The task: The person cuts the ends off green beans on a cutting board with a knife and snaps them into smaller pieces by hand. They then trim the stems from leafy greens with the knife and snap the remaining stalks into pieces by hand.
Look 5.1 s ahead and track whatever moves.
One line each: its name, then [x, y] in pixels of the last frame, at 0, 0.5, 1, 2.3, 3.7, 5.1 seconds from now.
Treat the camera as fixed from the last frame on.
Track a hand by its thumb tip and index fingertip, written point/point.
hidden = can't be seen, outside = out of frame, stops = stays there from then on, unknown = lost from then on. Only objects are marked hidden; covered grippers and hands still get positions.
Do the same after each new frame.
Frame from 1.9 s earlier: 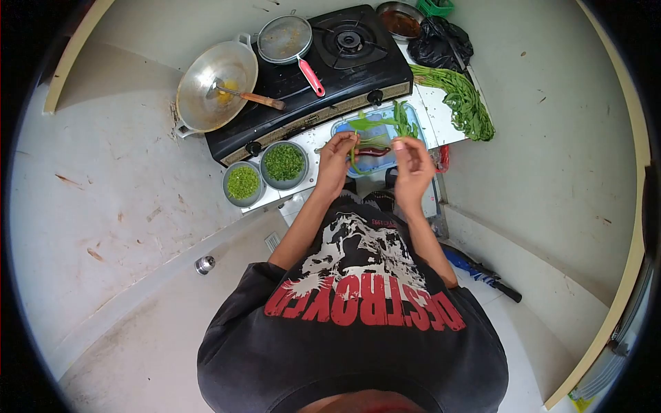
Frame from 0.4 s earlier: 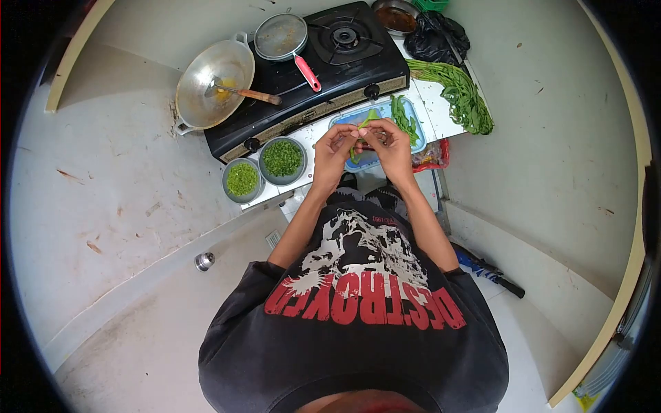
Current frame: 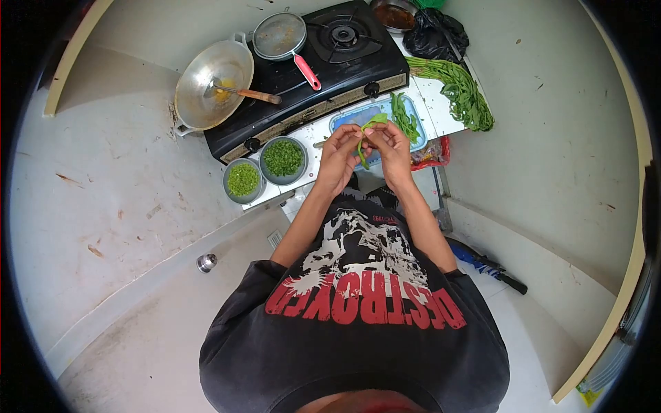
knife with dark red handle: [363, 142] [363, 142] [363, 142] [363, 142] [363, 142] [411, 134]
long green vegetable stalk: [360, 139] [355, 141] [355, 138] [336, 130] [344, 118] [360, 113]
left hand: [358, 135]/[361, 130] [352, 136]/[354, 125] [354, 133]/[353, 123] [331, 111]/[324, 104] [317, 138]/[315, 131] [354, 135]/[350, 122]
right hand: [368, 132]/[368, 130] [398, 123]/[397, 119] [362, 132]/[359, 125] [399, 118]/[398, 117] [377, 116]/[370, 111] [409, 146]/[411, 140]

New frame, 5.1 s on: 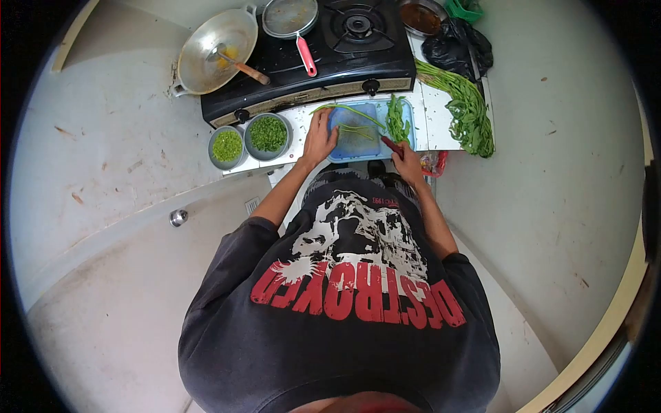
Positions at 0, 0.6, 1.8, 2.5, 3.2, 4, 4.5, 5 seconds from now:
knife with dark red handle: [390, 144] [430, 139] [412, 129] [396, 130] [341, 137] [339, 138] [338, 133] [343, 138]
long green vegetable stalk: [349, 108] [356, 112] [348, 134] [339, 119] stops
left hand: [337, 129]/[336, 115] [353, 117]/[362, 108] [350, 136]/[353, 129] [335, 123]/[337, 116] stops
right hand: [394, 152]/[398, 147] [422, 166]/[421, 161] [408, 153]/[407, 154] [397, 152]/[400, 152] [351, 161]/[358, 144] [348, 165]/[357, 147] [347, 159]/[355, 140] [349, 169]/[358, 148]

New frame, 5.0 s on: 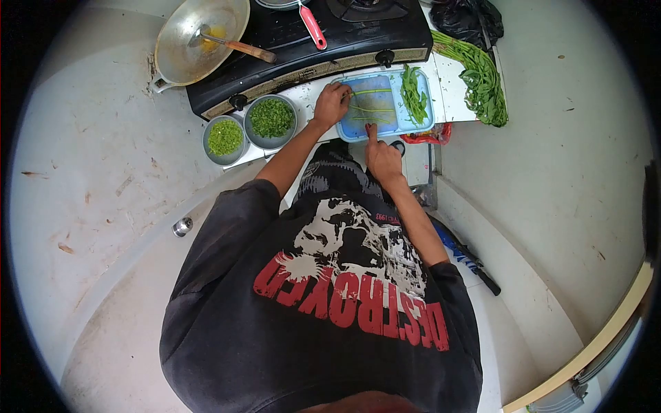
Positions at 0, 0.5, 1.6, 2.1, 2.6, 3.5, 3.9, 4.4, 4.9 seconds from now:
knife with dark red handle: [366, 117] [367, 115] [418, 97] [379, 117] [365, 120] [361, 113] [363, 115] [365, 117] [416, 138]
long green vegetable stalk: [356, 93] [343, 90] [373, 103] [364, 98] [362, 98] [364, 96] [365, 95] [369, 95] [378, 90]
left hand: [347, 97]/[349, 93] [340, 91]/[342, 89] [348, 104]/[351, 103] [341, 101]/[343, 97] [344, 100]/[344, 96] [344, 100]/[345, 96] [344, 99]/[343, 98] [342, 89]/[343, 86] [375, 94]/[378, 84]
right hand: [370, 148]/[377, 126] [375, 142]/[381, 122] [400, 110]/[408, 110] [383, 137]/[389, 136] [369, 137]/[378, 136] [366, 129]/[370, 132] [368, 135]/[372, 136] [371, 135]/[378, 133] [413, 153]/[411, 157]

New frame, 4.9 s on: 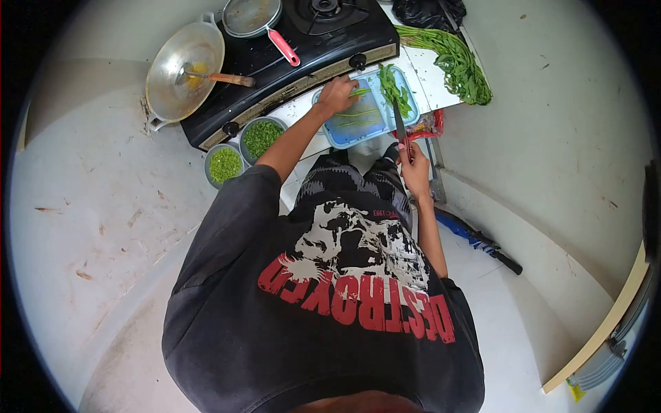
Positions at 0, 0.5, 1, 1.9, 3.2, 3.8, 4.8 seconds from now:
knife with dark red handle: [401, 130] [394, 135] [392, 132] [390, 137] [376, 134] [372, 136] [359, 132]
long green vegetable stalk: [357, 94] [347, 96] [343, 99] [346, 97] [341, 96] stops
thin green stem pieces: [354, 118] [354, 118] [361, 113] [348, 101] [341, 104] stops
left hand: [356, 98]/[357, 88] [344, 103]/[344, 89] [356, 122]/[359, 112] [338, 103]/[340, 90] [323, 121]/[322, 114] [320, 124]/[319, 118] [324, 112]/[322, 110]
right hand: [401, 146]/[401, 150] [394, 150]/[394, 151] [392, 149]/[393, 148] [391, 153]/[393, 154] [379, 151]/[381, 150] [375, 151]/[377, 150] [362, 146]/[364, 147]

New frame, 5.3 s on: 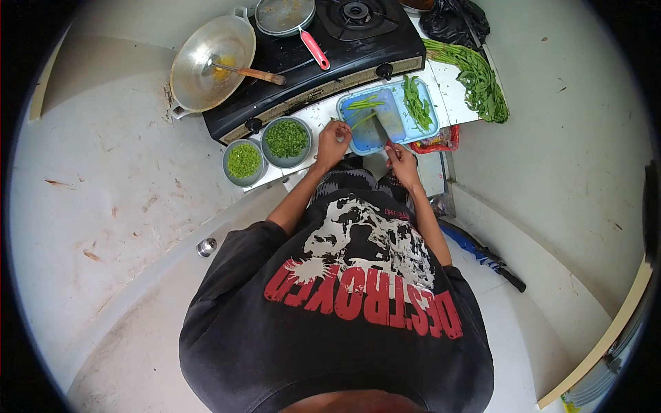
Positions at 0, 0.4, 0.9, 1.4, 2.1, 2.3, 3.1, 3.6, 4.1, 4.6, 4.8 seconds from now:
knife with dark red handle: [384, 135] [406, 145] [386, 153] [384, 154] [382, 152] [381, 152] [378, 150] [378, 150] [379, 149] [413, 147] [418, 152]
thin green stem pieces: [362, 122] [371, 128] [375, 127] [374, 127] [372, 127] [371, 127] [372, 125] [373, 124] [375, 124] [382, 123] [380, 124]
left hand: [350, 134]/[348, 130] [356, 133]/[354, 127] [363, 133]/[366, 130] [363, 133]/[364, 131] [359, 134]/[360, 132] [358, 135]/[359, 132] [355, 135]/[356, 131] [358, 134]/[355, 135] [352, 129]/[351, 129] [380, 125]/[381, 120] [374, 129]/[377, 123]
right hand: [387, 148]/[387, 151] [408, 158]/[407, 159] [391, 168]/[396, 164] [390, 169]/[394, 165] [388, 168]/[392, 163] [387, 168]/[391, 163] [385, 166]/[389, 161] [384, 165]/[389, 160] [385, 162]/[390, 159] [413, 164]/[411, 164] [417, 168]/[414, 168]

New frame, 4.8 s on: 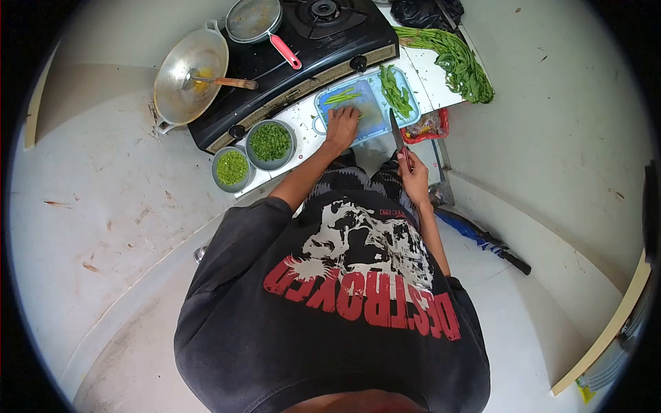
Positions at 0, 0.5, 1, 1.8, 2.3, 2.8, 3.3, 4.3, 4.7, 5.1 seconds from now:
knife with dark red handle: [400, 139] [393, 134] [396, 135] [392, 134] [384, 129] [389, 132] [387, 129] [408, 93] [420, 101] [414, 102]
thin green stem pieces: [360, 117] [347, 101] [349, 100] [348, 100] [343, 106] [345, 105] [344, 103] [348, 101] [346, 102] [351, 107]
left hand: [355, 122]/[357, 116] [341, 107]/[342, 103] [343, 111]/[344, 108] [339, 95]/[340, 88] [333, 116]/[332, 105] [332, 109]/[336, 101] [330, 109]/[331, 102] [335, 99]/[336, 94] [332, 99]/[332, 93] [344, 113]/[345, 110]
right hand: [400, 155]/[398, 156] [394, 152]/[394, 151] [395, 151]/[395, 151] [393, 151]/[393, 151] [386, 146]/[387, 146] [390, 148]/[389, 150] [389, 145]/[389, 146] [413, 107]/[412, 108] [420, 109]/[419, 113] [416, 111]/[416, 115]

